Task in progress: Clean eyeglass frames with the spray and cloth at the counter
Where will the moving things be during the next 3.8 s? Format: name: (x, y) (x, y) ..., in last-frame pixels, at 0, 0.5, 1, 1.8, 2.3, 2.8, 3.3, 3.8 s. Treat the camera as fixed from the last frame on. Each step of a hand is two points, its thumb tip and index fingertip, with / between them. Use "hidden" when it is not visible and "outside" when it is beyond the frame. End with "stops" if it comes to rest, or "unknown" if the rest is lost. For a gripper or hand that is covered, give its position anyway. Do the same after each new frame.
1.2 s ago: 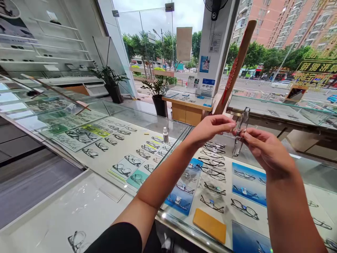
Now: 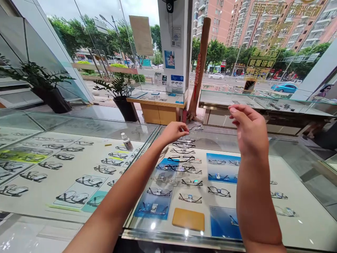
thin metal-rimmed eyeglasses: (194, 129) (189, 133) (188, 132) (141, 162) outside outside outside outside
left hand: (189, 133)/(188, 133) (185, 135)/(185, 135) (183, 134)/(183, 135) (126, 161)/(128, 162) outside outside outside outside
right hand: (231, 108)/(230, 108) (251, 110)/(245, 110) (252, 113)/(248, 111) (154, 169)/(160, 174) outside outside outside (160, 222)/(167, 203)

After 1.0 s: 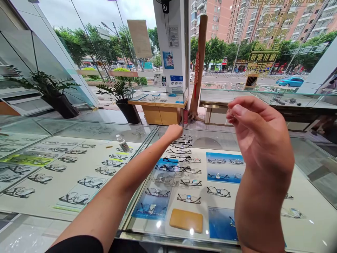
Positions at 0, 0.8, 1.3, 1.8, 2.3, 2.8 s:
thin metal-rimmed eyeglasses: (185, 132) (125, 165) outside outside outside outside
left hand: (180, 134)/(180, 136) (112, 165)/(115, 165) outside outside outside outside
right hand: (232, 108)/(228, 107) (134, 173)/(143, 178) outside outside outside (152, 225)/(160, 205)

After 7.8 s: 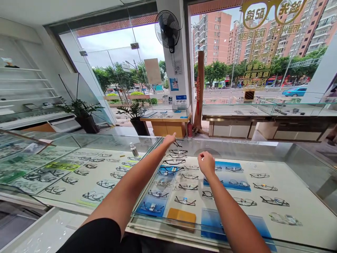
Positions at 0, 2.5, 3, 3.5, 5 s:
dark-rimmed eyeglasses: (177, 143) (106, 169) stops
dark-rimmed eyeglasses: (179, 150) (179, 150) (179, 150) (179, 150) (159, 145)
left hand: (180, 134)/(178, 136) (104, 164)/(105, 164) unknown

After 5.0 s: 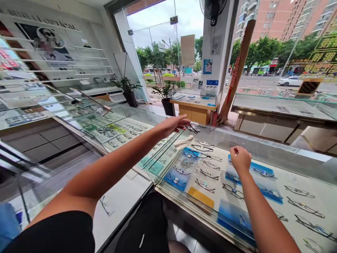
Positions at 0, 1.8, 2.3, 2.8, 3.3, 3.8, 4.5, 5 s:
dark-rimmed eyeglasses: (192, 128) (139, 143) (140, 141) (132, 141) stops
thin dark-rimmed eyeglasses: (204, 144) (204, 144) (204, 144) (204, 144) (202, 143) (198, 137) (164, 170) (171, 173)
left hand: (188, 116)/(191, 124) (139, 138)/(139, 139) (138, 137)/(137, 138) (116, 149)/(114, 149) (104, 168)/(106, 169) (118, 168)/(120, 170) (163, 176)/(161, 178) (172, 167)/(168, 173)

